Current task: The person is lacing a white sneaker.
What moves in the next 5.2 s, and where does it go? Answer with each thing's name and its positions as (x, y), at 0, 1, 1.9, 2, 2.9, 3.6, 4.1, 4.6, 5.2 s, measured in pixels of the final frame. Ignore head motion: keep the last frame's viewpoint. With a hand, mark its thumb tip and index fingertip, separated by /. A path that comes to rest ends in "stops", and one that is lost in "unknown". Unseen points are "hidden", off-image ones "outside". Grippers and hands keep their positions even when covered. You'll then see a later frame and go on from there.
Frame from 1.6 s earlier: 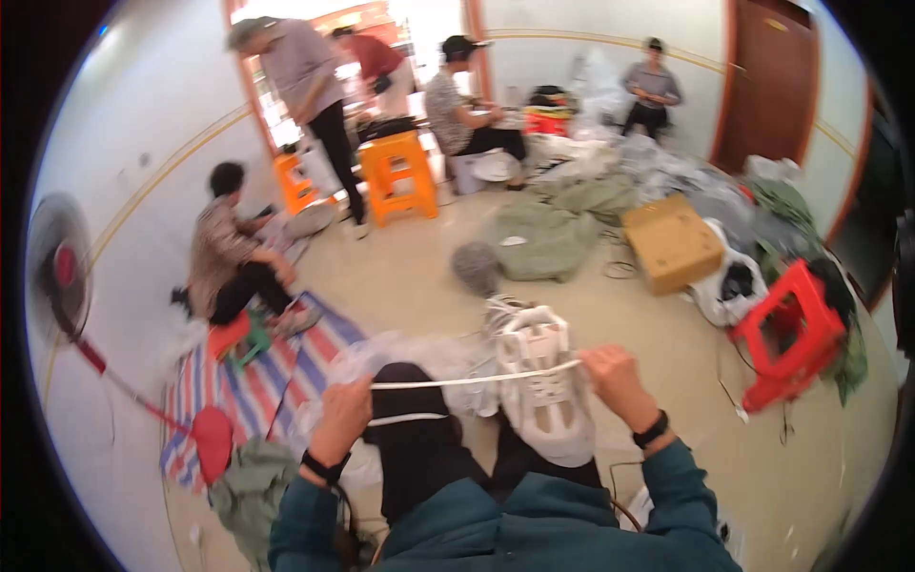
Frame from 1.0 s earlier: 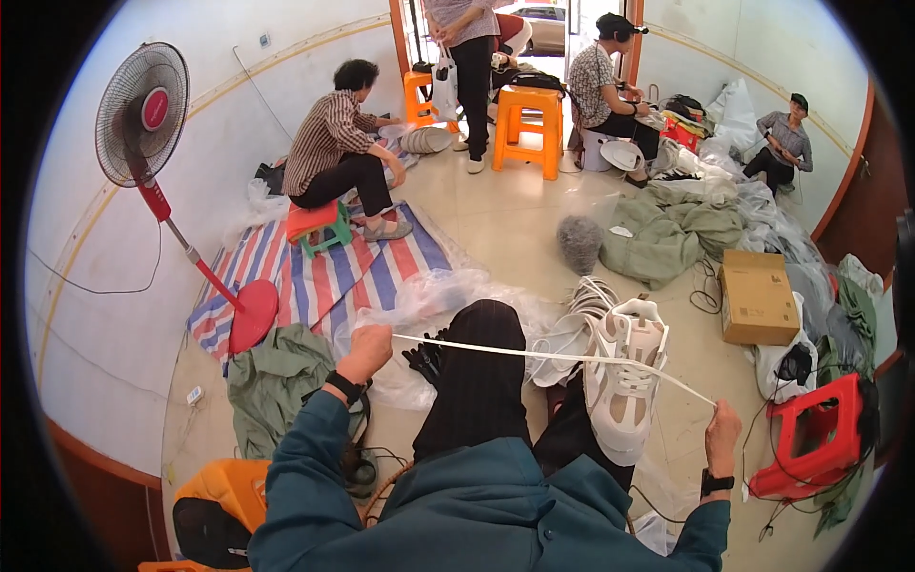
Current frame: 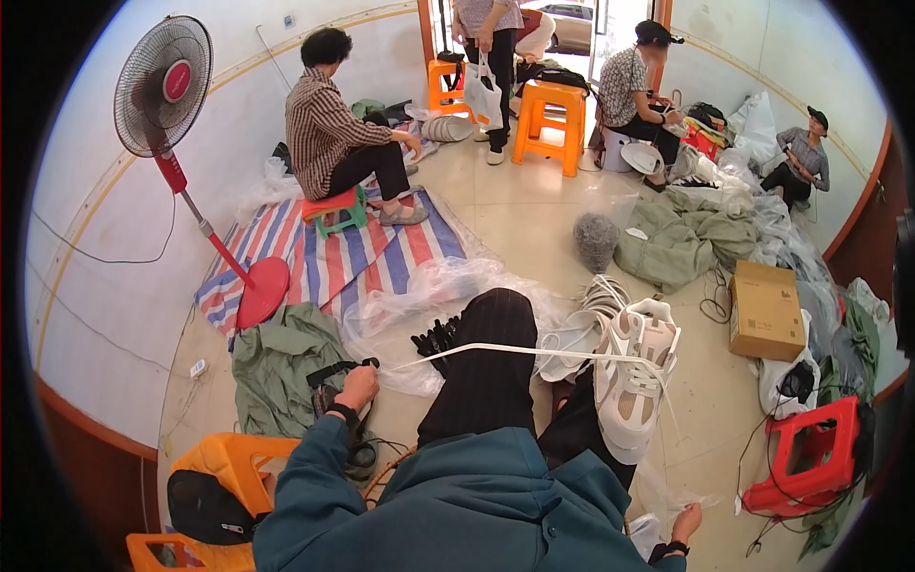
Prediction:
left hand: (372, 378)/(372, 379) (402, 412)/(401, 413) (410, 416)/(411, 415) (410, 415)/(412, 415) (461, 310)/(468, 305) (602, 330)/(602, 328) (603, 346)/(602, 343) stops
right hand: (690, 508)/(688, 508) (663, 527)/(663, 527) (676, 489)/(678, 489) (673, 489)/(676, 489) (688, 515)/(690, 516) (681, 365)/(679, 362) (664, 361)/(661, 359) (665, 363)/(667, 355) (662, 360)/(664, 350)

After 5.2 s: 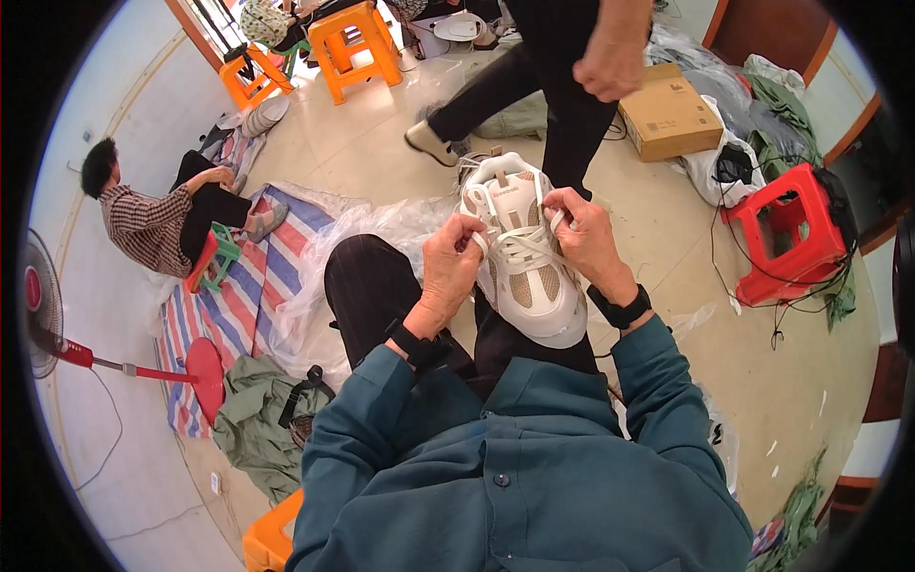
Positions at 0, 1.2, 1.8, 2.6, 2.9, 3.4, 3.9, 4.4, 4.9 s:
white shoelace: (520, 243) (524, 243) (521, 245) (525, 264) (525, 264) (525, 263) (523, 260) (519, 259) (499, 258)
left hand: (481, 238)/(480, 229) (486, 233)/(486, 227) (492, 227)/(499, 207) (487, 263)/(492, 250) (494, 263)/(498, 251) (500, 245)/(497, 240) (497, 244)/(507, 234) (510, 222)/(504, 224) (555, 313)/(558, 301)
right hand: (555, 212)/(550, 202) (558, 221)/(558, 213) (537, 213)/(529, 199) (568, 233)/(547, 237) (563, 242)/(551, 237) (535, 226)/(535, 225) (517, 211)/(524, 213) (513, 209)/(518, 211) (498, 214)/(503, 213)

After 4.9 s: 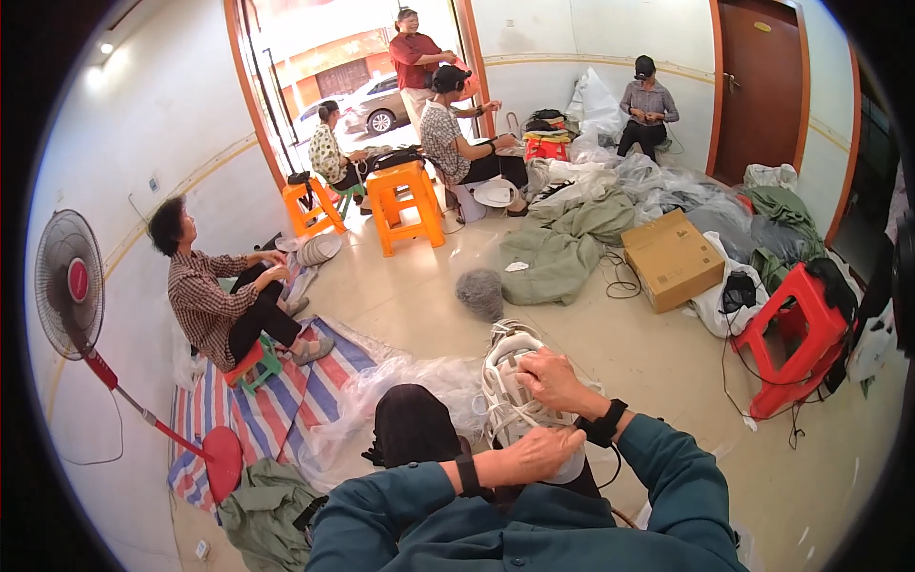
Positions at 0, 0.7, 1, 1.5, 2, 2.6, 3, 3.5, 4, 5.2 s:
white shoelace: (520, 412) (511, 410) (532, 389) (523, 416) (527, 404) (501, 404) (544, 404) (546, 397) (544, 404) (528, 398)
left hand: (565, 455)/(568, 445) (567, 435)/(579, 419) (539, 422)/(550, 414) (558, 397)/(567, 397) (592, 467)/(590, 461) (574, 410)/(586, 386) (522, 397)/(518, 392) (521, 393)/(519, 389) (521, 396)/(517, 391) (450, 417)/(455, 413)
right hand: (521, 377)/(525, 376) (523, 400)/(525, 396) (459, 418)/(458, 410) (400, 509)/(379, 493) (586, 405)/(582, 401) (561, 422)/(564, 415) (589, 389)/(588, 385) (606, 369)/(589, 378) (581, 374)/(565, 388) (578, 373)/(563, 382)

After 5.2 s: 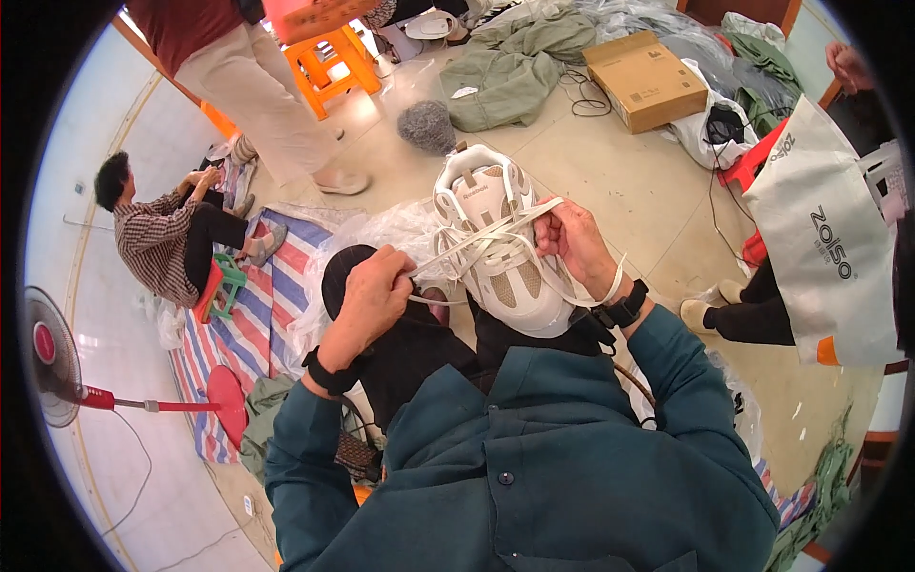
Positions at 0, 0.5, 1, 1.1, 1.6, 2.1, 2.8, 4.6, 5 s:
left hand: (404, 276)/(409, 268) (359, 292)/(365, 285) (353, 297)/(358, 293) (353, 294)/(358, 289) (354, 291)/(359, 290) (304, 302)/(305, 300) (293, 298)/(292, 292) (482, 260)/(474, 249) (473, 260)/(471, 250)
right hand: (553, 196)/(536, 209) (534, 208)/(528, 222) (524, 216)/(517, 226) (524, 216)/(518, 227) (526, 214)/(520, 227) (522, 217)/(514, 224) (526, 211)/(521, 225) (527, 255)/(528, 255) (528, 258)/(530, 257)

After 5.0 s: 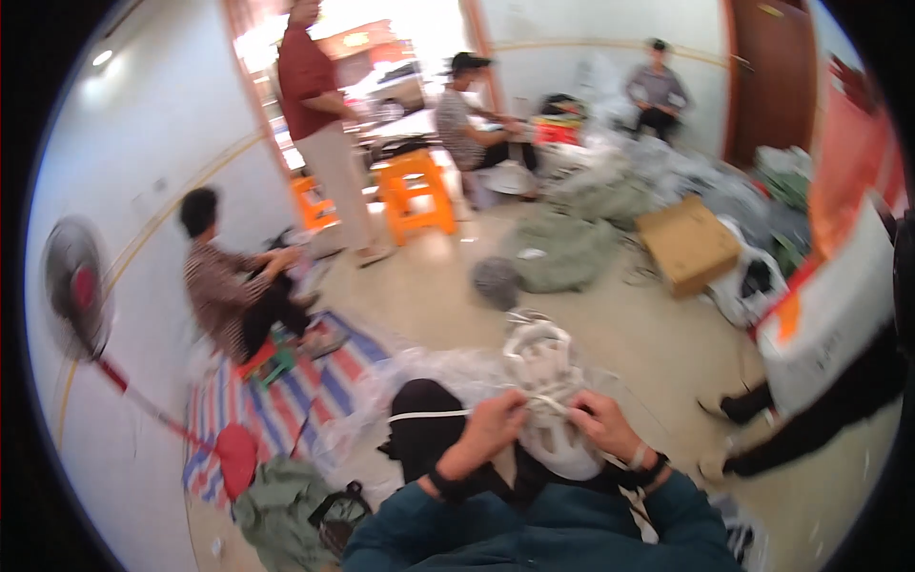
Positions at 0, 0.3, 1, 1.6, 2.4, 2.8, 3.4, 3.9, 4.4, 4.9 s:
white shoelace: (548, 402) (527, 400) (542, 401) (553, 384) (544, 389) (544, 389) (543, 385) (547, 383) (546, 387) (541, 390)
left hand: (522, 411)/(521, 403) (505, 412)/(503, 403) (518, 412)/(515, 411) (529, 419)/(523, 415) (514, 402)/(511, 399) (521, 400)/(514, 397) (512, 396)/(513, 400) (521, 401)/(519, 399) (517, 400)/(519, 393) (500, 400)/(500, 396)
right hand: (569, 414)/(570, 413) (547, 413)/(547, 408) (570, 411)/(568, 405) (668, 299)/(665, 298) (576, 377)/(577, 366) (572, 383)/(576, 376) (640, 318)/(637, 308) (646, 287)/(643, 277) (606, 348)/(604, 339) (573, 387)/(572, 374)

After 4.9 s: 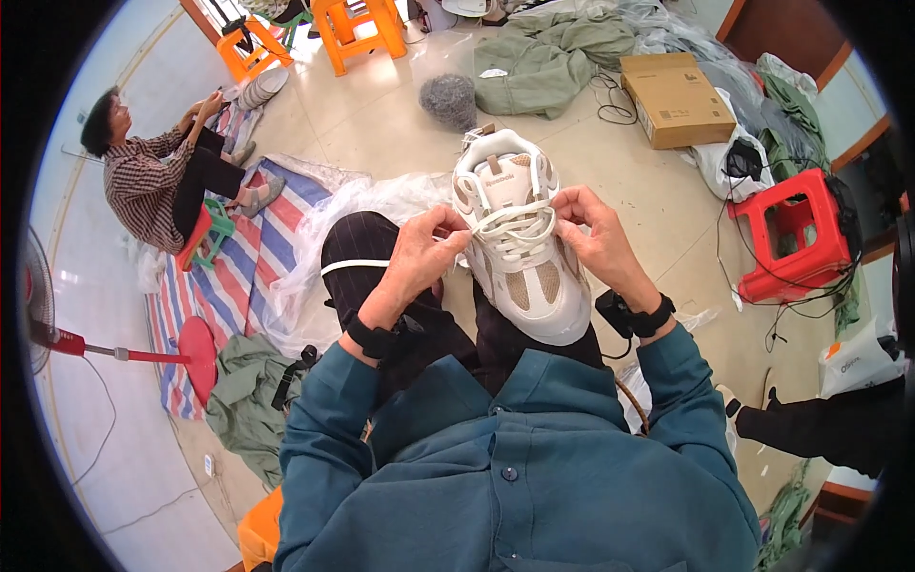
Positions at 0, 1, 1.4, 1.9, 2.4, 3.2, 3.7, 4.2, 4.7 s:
left hand: (462, 235)/(462, 229) (376, 250)/(379, 256) (463, 233)/(467, 209) (471, 225)/(470, 215) (465, 222)/(474, 211) (443, 211)/(448, 200) (497, 222)/(496, 214) (499, 225)/(493, 219) (489, 228)/(484, 220)
right hand: (557, 223)/(556, 206) (552, 225)/(549, 208) (546, 208)/(540, 193) (538, 206)/(542, 203) (590, 179)/(589, 176) (588, 182)/(585, 171) (521, 183)/(510, 167) (518, 186)/(510, 170) (528, 184)/(520, 169)

